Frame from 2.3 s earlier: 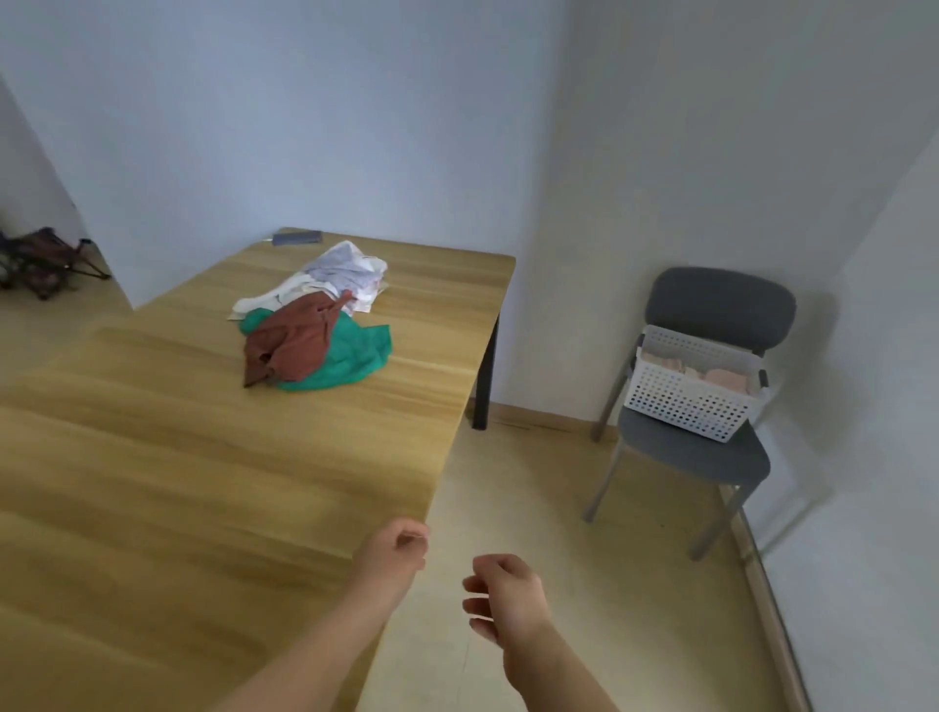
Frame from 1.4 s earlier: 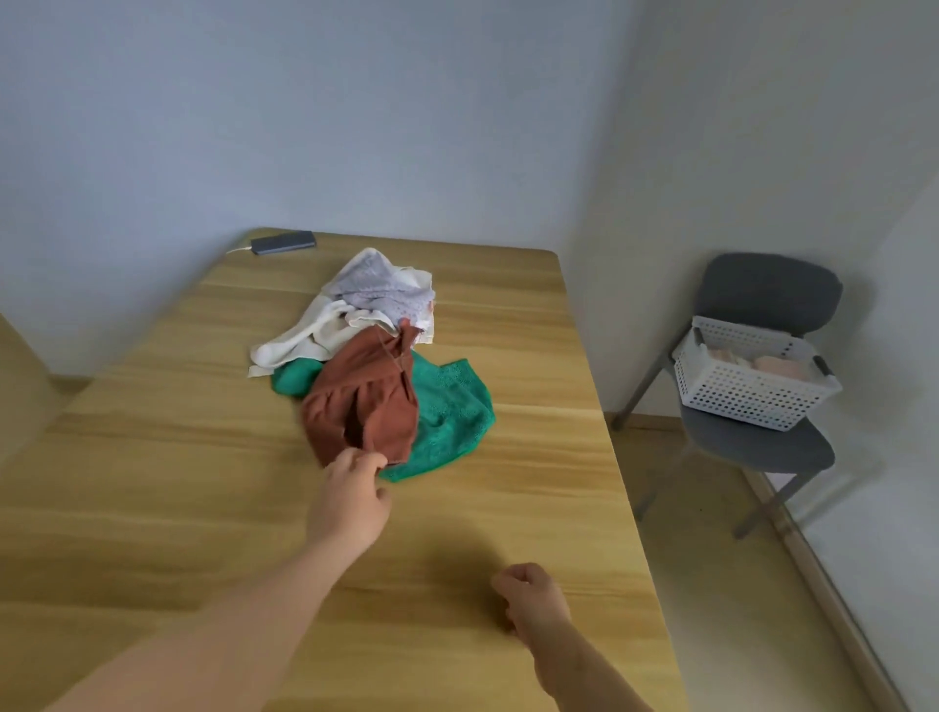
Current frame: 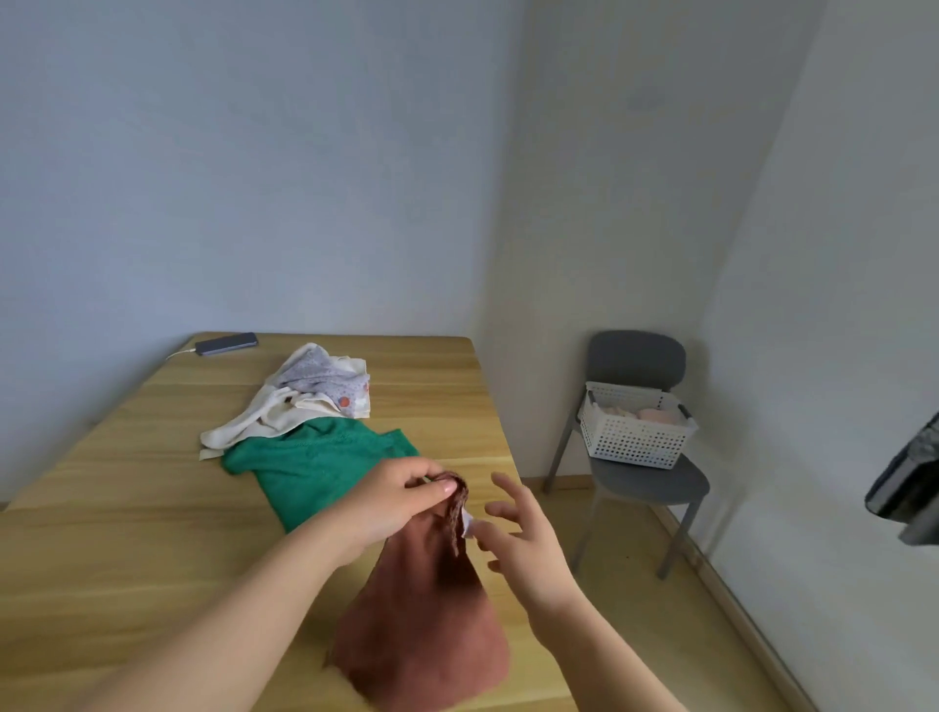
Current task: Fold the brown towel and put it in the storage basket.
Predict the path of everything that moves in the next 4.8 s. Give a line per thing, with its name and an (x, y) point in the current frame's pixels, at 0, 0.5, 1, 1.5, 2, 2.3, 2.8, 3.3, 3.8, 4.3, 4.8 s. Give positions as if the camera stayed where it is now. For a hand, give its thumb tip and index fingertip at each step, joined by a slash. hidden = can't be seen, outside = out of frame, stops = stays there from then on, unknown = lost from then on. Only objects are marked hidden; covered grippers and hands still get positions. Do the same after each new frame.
brown towel: (423, 609) (465, 623) (434, 581) (393, 579) (393, 590) (398, 579) (425, 487) (398, 530) (421, 520) (431, 634) (436, 624)
left hand: (455, 482)/(463, 490) (486, 492)/(486, 500) (421, 517)/(422, 504) (396, 485)/(401, 489) (354, 516)/(357, 522) (310, 500)/(327, 490) (295, 406)/(315, 394) (277, 407)/(285, 403) (294, 516)/(314, 512) (306, 682)/(318, 675) (314, 575)/(322, 574)
right hand: (462, 519)/(477, 472) (493, 518)/(486, 529) (530, 476)/(522, 481) (452, 551)/(451, 484) (488, 497)/(468, 499) (511, 488)/(486, 483) (556, 445)/(542, 438) (532, 435)/(515, 432) (553, 530)/(536, 532) (567, 666)/(580, 681) (568, 586)/(557, 581)

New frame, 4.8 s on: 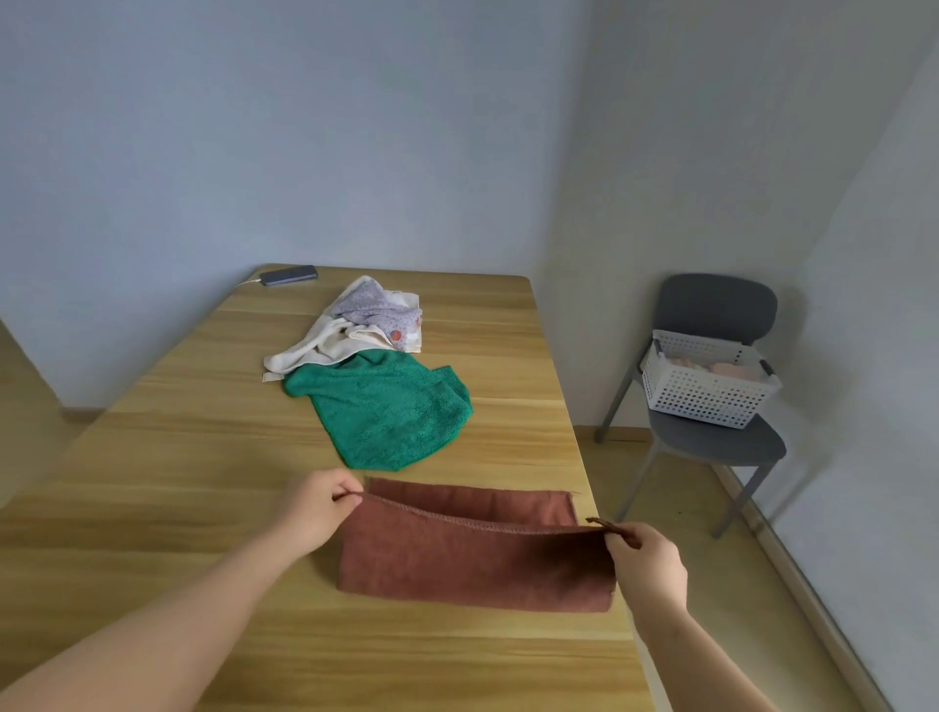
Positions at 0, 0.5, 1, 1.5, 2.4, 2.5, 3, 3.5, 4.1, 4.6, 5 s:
brown towel: (475, 555) (471, 531) (472, 528) (462, 578) (469, 591) (478, 594) (523, 606) (454, 595) (463, 612) (455, 605) (451, 603)
left hand: (358, 496)/(366, 495) (367, 477)/(370, 474) (384, 520)/(354, 504) (341, 603)/(330, 602) (342, 620)/(330, 627) (355, 628)/(346, 635) (398, 638)/(418, 602) (393, 573)/(418, 598) (423, 597)/(425, 606) (412, 611)/(408, 614) (393, 607)/(397, 614)
right hand: (617, 536)/(604, 529) (578, 493)/(579, 496) (563, 543)/(593, 532) (578, 634)/(581, 641) (586, 634)/(599, 655) (588, 642)/(605, 653) (650, 626)/(649, 624) (434, 590)/(441, 573) (505, 649)/(510, 628) (533, 654)/(528, 648) (505, 630)/(524, 631)

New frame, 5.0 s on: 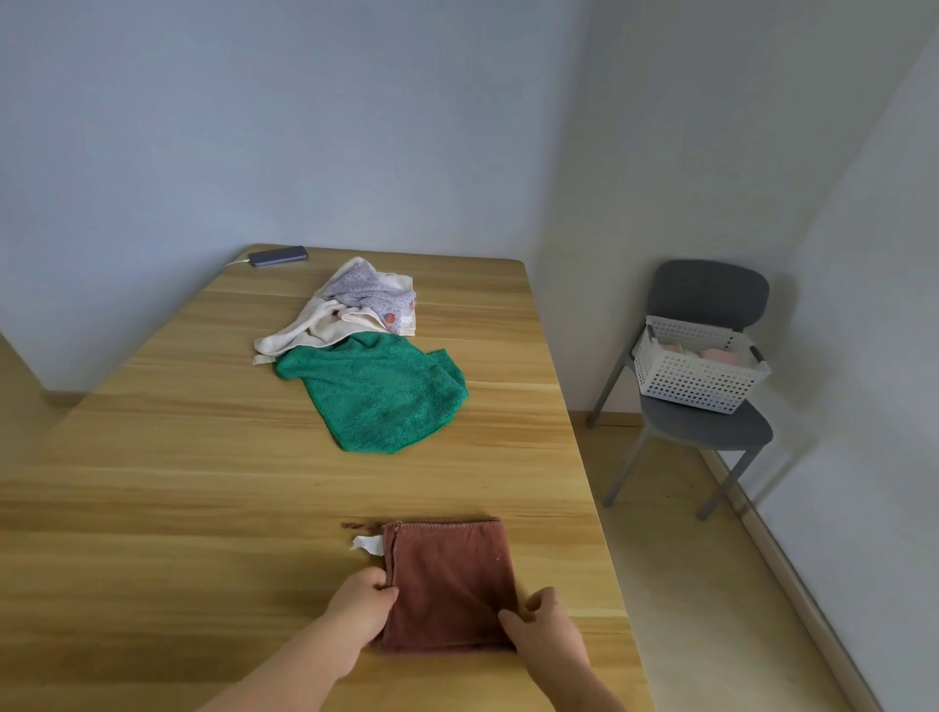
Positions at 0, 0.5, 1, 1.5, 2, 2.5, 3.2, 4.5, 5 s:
brown towel: (448, 584) (458, 598) (503, 593) (472, 587) (474, 593) (481, 627) (509, 705) (913, 546) (797, 377)
left hand: (390, 588)/(394, 596) (404, 603)/(398, 559) (462, 617)/(477, 585) (445, 610)/(466, 571) (455, 592)/(467, 548) (472, 598)/(465, 610) (499, 682)/(500, 658) (864, 501)/(862, 497) (769, 361)/(765, 350)
right hand: (502, 610)/(520, 610) (501, 617)/(523, 619) (542, 630)/(555, 625) (482, 587)/(487, 580) (495, 618)/(484, 584) (473, 627)/(471, 634) (511, 690)/outside outside (829, 378)/(832, 374)

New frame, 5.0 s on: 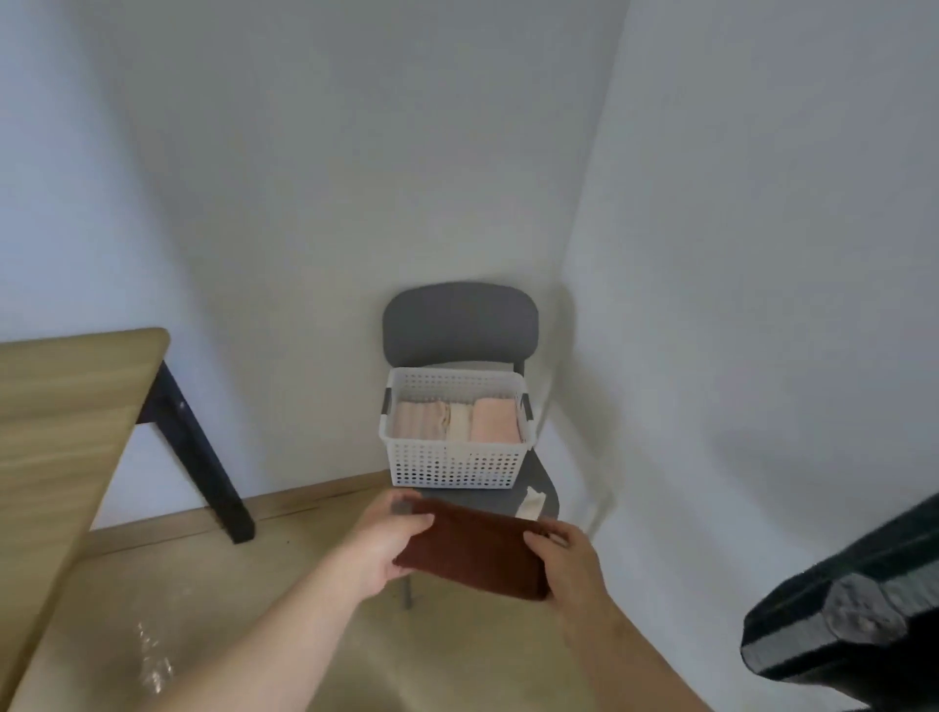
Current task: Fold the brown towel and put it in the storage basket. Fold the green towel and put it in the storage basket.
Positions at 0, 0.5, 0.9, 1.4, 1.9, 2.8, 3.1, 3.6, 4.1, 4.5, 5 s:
brown towel: (471, 549) (468, 403) (450, 393) (441, 410) stops
left hand: (433, 523)/(427, 500) (424, 402)/(425, 394) (413, 397)/(427, 386) (420, 413)/(413, 399) (426, 379)/(430, 375) outside outside unknown
right hand: (524, 537)/(531, 524) (500, 399)/(507, 398) (475, 387)/(470, 383) (455, 407)/(460, 407) (473, 380)/(467, 377) outside outside unknown

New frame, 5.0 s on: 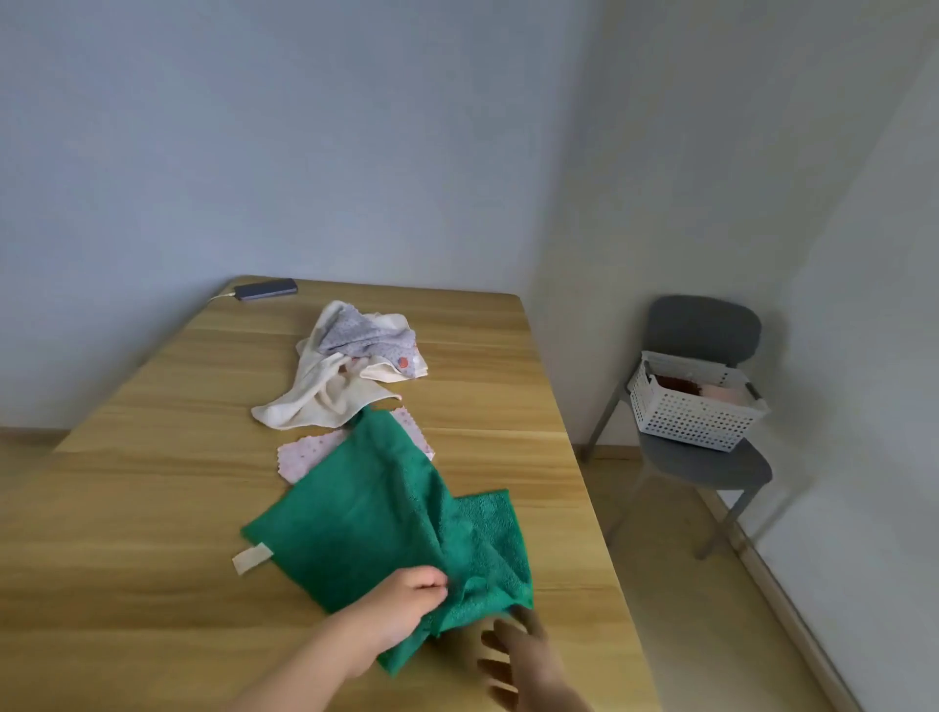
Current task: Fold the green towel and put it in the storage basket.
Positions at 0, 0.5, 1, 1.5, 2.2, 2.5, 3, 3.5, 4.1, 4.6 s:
green towel: (393, 531) (436, 542) (413, 357) (419, 441) (414, 539) outside outside outside outside outside
pink dotted cloth: (311, 454) (311, 454) (311, 454) (311, 454) (311, 454) (311, 454) (311, 454) (311, 454) (311, 454) (356, 586)
left hand: (443, 587)/(460, 592) (453, 501)/(440, 432) (368, 103)/(387, 101) (308, 249)/(302, 237) (155, 438)/(192, 429) outside outside (192, 676)/(215, 648) (274, 624)/(294, 601) (372, 624)/(407, 581)
right hand: (492, 625)/(494, 607) (537, 510)/(533, 522) (513, 345)/(511, 346) (615, 298)/(631, 321) (638, 561)/(621, 551) outside outside (522, 692)/outside (476, 705)/(496, 675) (480, 685)/(491, 686)

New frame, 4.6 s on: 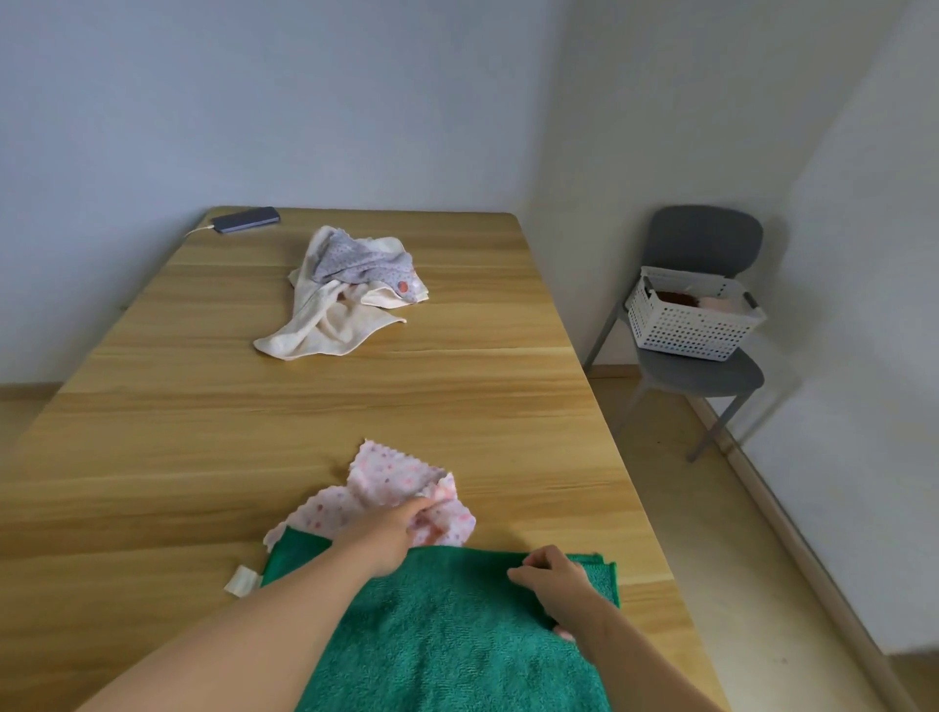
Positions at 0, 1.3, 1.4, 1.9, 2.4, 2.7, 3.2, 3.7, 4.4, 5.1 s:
green towel: (448, 634) (441, 652) (438, 653) (449, 646) (454, 589) (453, 586) (457, 590) (445, 599) (449, 592) (391, 590)
pink dotted cloth: (384, 496) (379, 369) stops
left hand: (403, 528)/(432, 490) (336, 569)/(305, 524) (326, 579)/(277, 550) (288, 619)/(278, 590) (292, 575)/(282, 550) (287, 617)/(269, 616) (259, 651)/(244, 639) (239, 678)/(226, 699) (259, 669)/(259, 632) (319, 611)/(325, 613)
right hand: (509, 570)/(519, 570) (536, 576)/(530, 545) (536, 580)/(525, 551) (499, 629)/(504, 567) (478, 623)/(496, 549) (557, 598)/(569, 553) (627, 641)/(641, 630) (606, 637)/(611, 647) (610, 631)/(611, 645) (406, 570)/(405, 565)

